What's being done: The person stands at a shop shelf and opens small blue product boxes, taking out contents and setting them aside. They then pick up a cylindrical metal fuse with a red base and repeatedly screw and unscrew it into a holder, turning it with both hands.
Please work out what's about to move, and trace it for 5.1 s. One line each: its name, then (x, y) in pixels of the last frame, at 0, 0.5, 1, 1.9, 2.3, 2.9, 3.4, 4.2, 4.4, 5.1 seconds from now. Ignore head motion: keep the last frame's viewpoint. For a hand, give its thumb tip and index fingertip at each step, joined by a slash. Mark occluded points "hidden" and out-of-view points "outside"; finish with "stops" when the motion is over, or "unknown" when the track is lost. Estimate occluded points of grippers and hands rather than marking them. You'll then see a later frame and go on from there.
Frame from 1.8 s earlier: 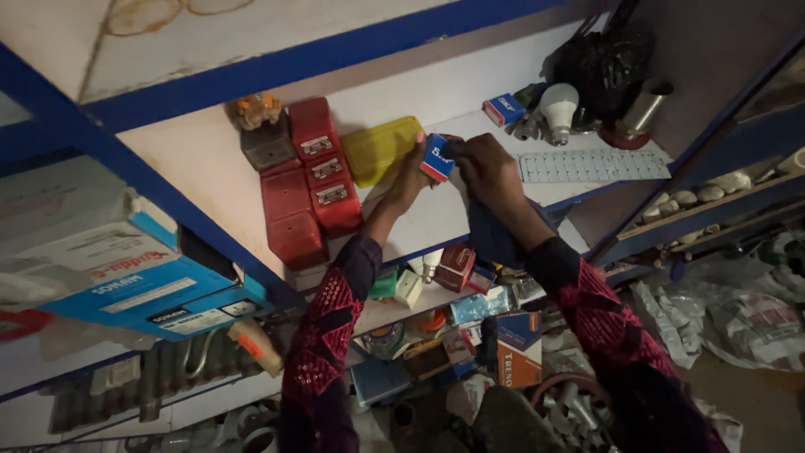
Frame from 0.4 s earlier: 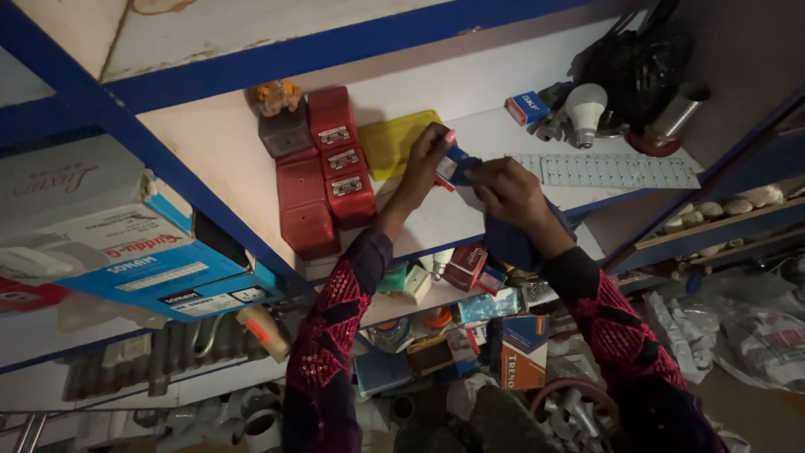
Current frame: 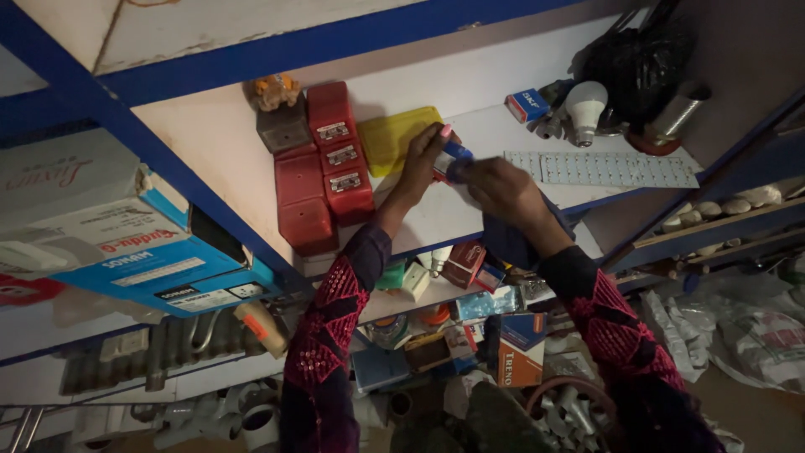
small blue and red SKF box: (452, 161) (456, 161) (450, 140) (454, 153) (460, 139) (460, 142) (457, 144) (457, 144) (454, 141) (463, 141)
left hand: (446, 128)/(455, 144) (454, 145)/(458, 145) (452, 140)/(453, 117) (460, 147)/(458, 134) (452, 137)/(468, 114) (447, 132)/(469, 112) (440, 126)/(464, 114) (434, 128)/(467, 125) (457, 153)/(459, 119) (446, 160)/(467, 121)
right hand: (472, 189)/(461, 171) (476, 170)/(476, 158) (474, 178)/(468, 165) (486, 166)/(483, 153) (482, 169)/(465, 150) (469, 164)/(459, 151) (479, 156)/(473, 136) (465, 168)/(455, 154) (465, 166)/(461, 149) (478, 159)/(472, 147)

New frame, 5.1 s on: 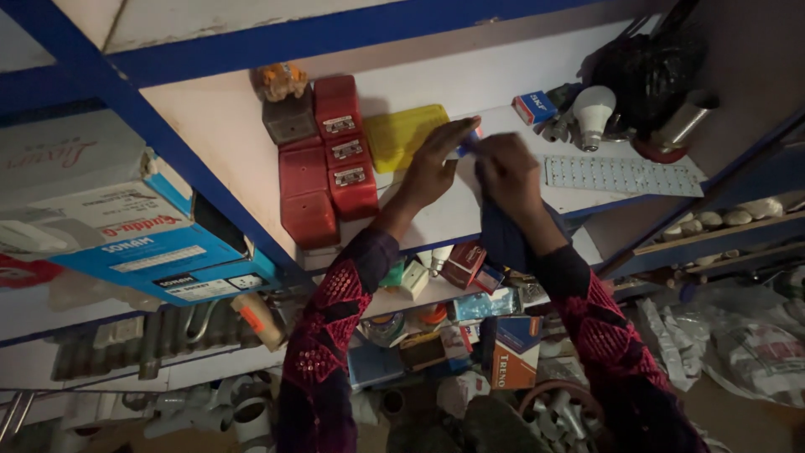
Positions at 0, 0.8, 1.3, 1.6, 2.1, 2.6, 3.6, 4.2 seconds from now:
small blue and red SKF box: (470, 138) (459, 153) (456, 153) (457, 146) (450, 145) (445, 155) (450, 165) (450, 166)
left hand: (453, 158)/(476, 119) (463, 139)/(474, 127) (442, 127)/(477, 131) (439, 123)/(468, 123) (429, 122)/(455, 122) (433, 122)/(450, 136) (446, 132)/(478, 137) (441, 139)/(452, 137)
right hand: (485, 157)/(480, 145) (480, 156)/(474, 137) (468, 170)/(455, 155) (472, 167)/(462, 153) (478, 156)/(473, 144) (470, 173)/(455, 165) (469, 172)/(463, 158) (470, 166)/(464, 153)

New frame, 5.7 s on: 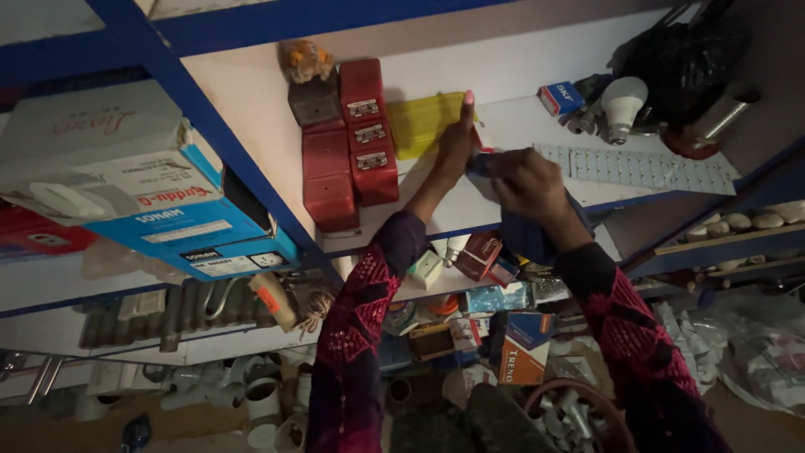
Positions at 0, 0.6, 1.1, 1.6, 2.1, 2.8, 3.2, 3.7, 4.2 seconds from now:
small blue and red SKF box: (478, 148) (491, 142) (495, 141) (494, 141) (505, 126) stops
left hand: (467, 98)/(474, 139) (488, 113)/(500, 136) (493, 112)/(492, 144) (495, 122)/(501, 122) (491, 120)/(500, 102) (498, 129)/(511, 104) (491, 111)/(511, 96) (494, 122)/(504, 114) (492, 122)/(505, 114)
right hand: (497, 175)/(496, 170) (514, 148)/(515, 138) (500, 169)/(493, 156) (521, 147)/(523, 134) (520, 138)/(517, 122) (511, 149)/(511, 132) (513, 150)/(508, 137) (531, 132)/(535, 121) (514, 142)/(516, 129)

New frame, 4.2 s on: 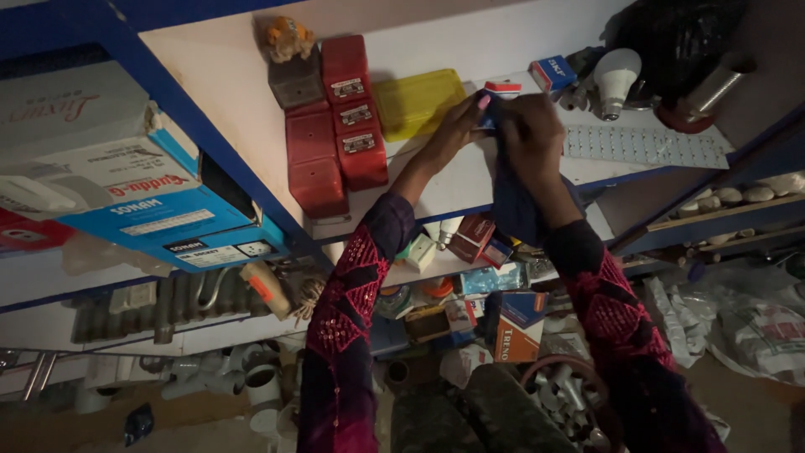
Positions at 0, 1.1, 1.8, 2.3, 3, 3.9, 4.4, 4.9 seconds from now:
small blue and red SKF box: (499, 98) (476, 108) (475, 112) (481, 115) (478, 116) (476, 129) stops
left hand: (483, 99)/(497, 91) (473, 102)/(473, 102) (476, 107)/(473, 99) (464, 89)/(496, 77) (462, 101)/(487, 86) (467, 103)/(501, 88) (465, 97)/(499, 95) (470, 101)/(490, 97)
right hand: (507, 119)/(508, 105) (489, 145)/(482, 131) (482, 150)/(476, 136) (504, 117)/(500, 101) (499, 127)/(494, 110) (499, 131)/(491, 116) (500, 128)/(500, 114) (499, 129)/(501, 115)

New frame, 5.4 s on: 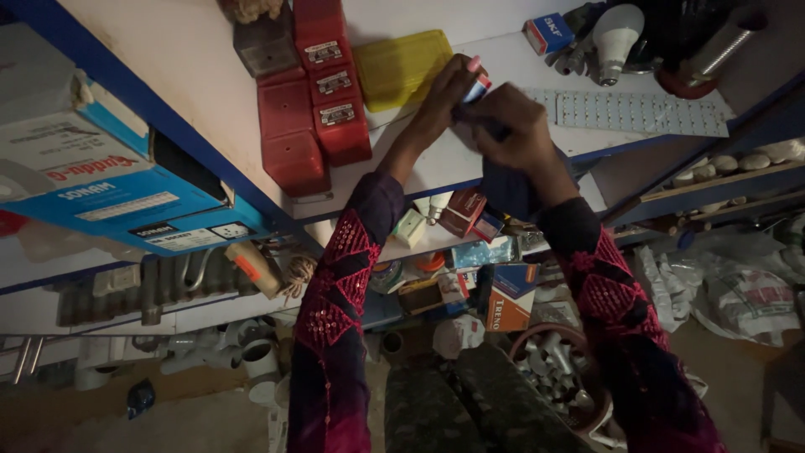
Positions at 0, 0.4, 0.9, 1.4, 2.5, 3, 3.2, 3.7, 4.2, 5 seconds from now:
small blue and red SKF box: (475, 88) (482, 89) (477, 82) (492, 69) (493, 65) (497, 59) (496, 66) (497, 62) (481, 92) (475, 89)
dark blue cloth: (506, 184) (505, 185) (504, 171) (506, 165) (508, 170) (509, 174) (509, 171) (507, 172) (508, 169) (506, 189)
left hand: (473, 63)/(473, 83) (478, 69)/(481, 81) (478, 73)/(481, 44) (479, 80)/(496, 54) (476, 83)/(495, 55) (478, 82)/(496, 53) (477, 83)/(494, 56) (475, 84)/(494, 53) (492, 97)/(485, 63) (456, 55)/(485, 74)
right hand: (479, 127)/(471, 111) (482, 122)/(474, 110) (508, 88)/(515, 75) (514, 73)/(521, 61) (508, 78)/(519, 67) (506, 95)/(507, 81) (512, 83)/(521, 73) (504, 91)/(509, 79) (512, 79)/(521, 64) (475, 122)/(469, 106)

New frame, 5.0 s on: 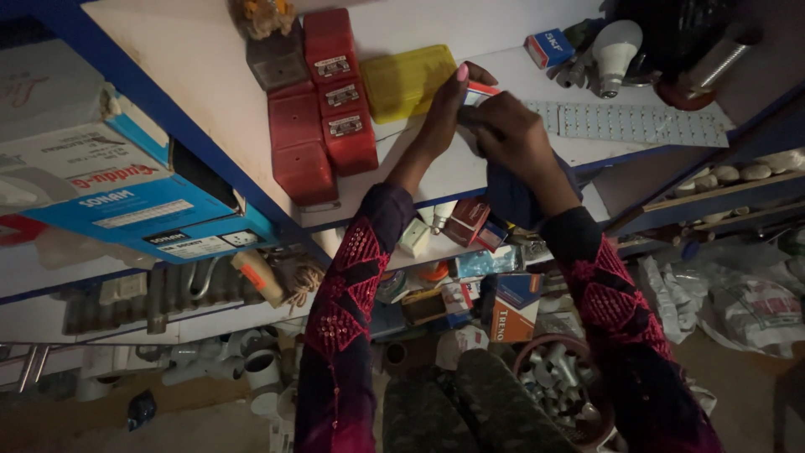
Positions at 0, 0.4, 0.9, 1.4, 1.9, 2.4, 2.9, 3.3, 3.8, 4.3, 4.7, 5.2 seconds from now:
small blue and red SKF box: (478, 98) (471, 102) (476, 98) (472, 105) (476, 98) (468, 110) (467, 114) (469, 112) (471, 108) (480, 87) (480, 81) (483, 87)
left hand: (459, 66)/(488, 84) (451, 66)/(483, 81) (464, 73)/(490, 78) (467, 76)/(492, 77) (474, 78)/(482, 77) (465, 78)/(478, 84) (464, 81)/(474, 75) (466, 78)/(477, 75) (468, 74)/(482, 82) (479, 83)/(483, 77) (472, 76)/(475, 74) (491, 96)/(487, 77)
right hand: (479, 130)/(473, 115) (490, 113)/(485, 98) (479, 134)/(472, 118) (499, 100)/(499, 84) (482, 125)/(482, 110) (491, 125)/(495, 109) (500, 118)/(506, 107) (488, 143)/(489, 128) (498, 111)/(502, 98) (507, 106)/(516, 92) (500, 112)/(501, 97) (510, 99)/(513, 90)

